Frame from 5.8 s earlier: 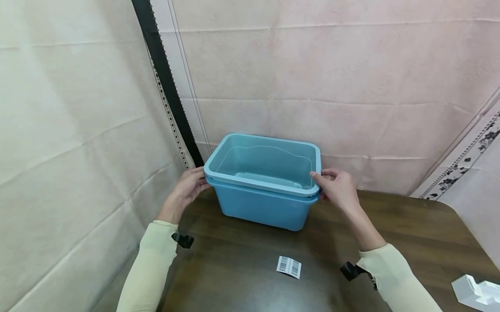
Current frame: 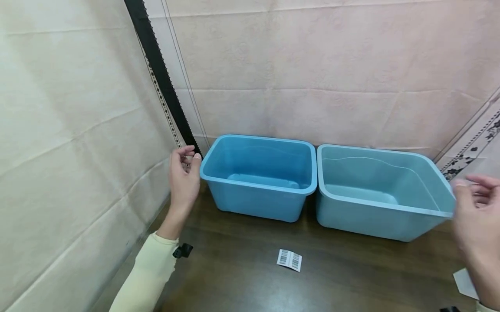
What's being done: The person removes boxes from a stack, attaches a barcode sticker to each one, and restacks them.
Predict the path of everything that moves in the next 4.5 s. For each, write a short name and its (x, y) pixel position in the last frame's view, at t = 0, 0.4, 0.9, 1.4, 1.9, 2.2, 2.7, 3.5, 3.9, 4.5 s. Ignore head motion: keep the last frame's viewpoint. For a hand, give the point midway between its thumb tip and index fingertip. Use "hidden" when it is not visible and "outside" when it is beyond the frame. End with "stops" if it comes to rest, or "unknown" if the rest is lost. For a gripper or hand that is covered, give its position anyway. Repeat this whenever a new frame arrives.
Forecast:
white sticker backing sheet: (290, 260) (290, 260) (290, 261) (291, 260) (295, 248) (298, 243) (297, 243) (298, 265) (294, 267) (294, 267)
barcode sticker: (284, 257) (284, 257) (284, 259) (286, 257) (290, 243) (295, 238) (291, 235) (279, 230) (282, 231) (288, 227)
barcode sticker: (296, 262) (296, 262) (297, 262) (297, 265) (301, 251) (300, 248) (300, 247) (304, 267) stops

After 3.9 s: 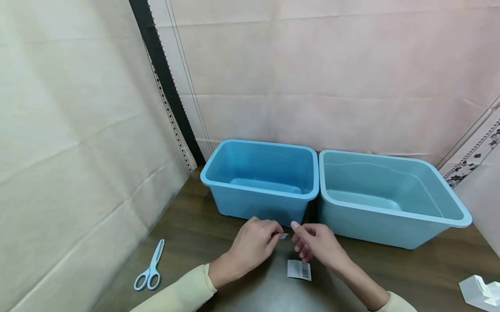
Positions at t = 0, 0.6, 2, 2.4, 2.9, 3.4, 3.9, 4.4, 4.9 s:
barcode sticker: (284, 236) (290, 232) (255, 201) stops
left hand: (279, 233) (283, 233) (249, 201) (248, 206) (247, 199) (243, 195) (264, 210) (295, 270) (297, 270)
right hand: (289, 233) (289, 234) (257, 202) (256, 207) (261, 206) (263, 204) (283, 215) (301, 258) (303, 266)

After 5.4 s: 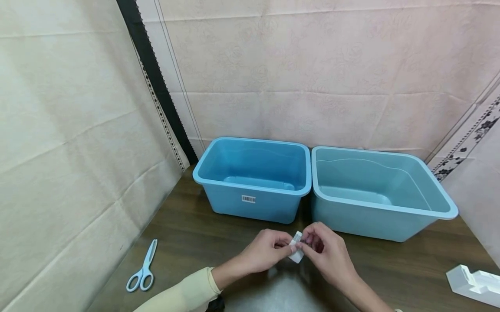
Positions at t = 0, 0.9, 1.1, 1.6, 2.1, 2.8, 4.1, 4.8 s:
white sticker backing sheet: (296, 250) (291, 247) (284, 264) (281, 274) (281, 274) (281, 274) hidden hidden
barcode sticker: (297, 238) (304, 232) (310, 233) (307, 240) (308, 239) (335, 232) (380, 216) (376, 216)
left hand: (296, 250) (286, 251) (280, 262) (296, 249) (304, 240) (330, 228) (370, 218) (368, 218)
right hand: (299, 241) (307, 232) (312, 233) (310, 242) (307, 246) (338, 227) (388, 215) (385, 217)

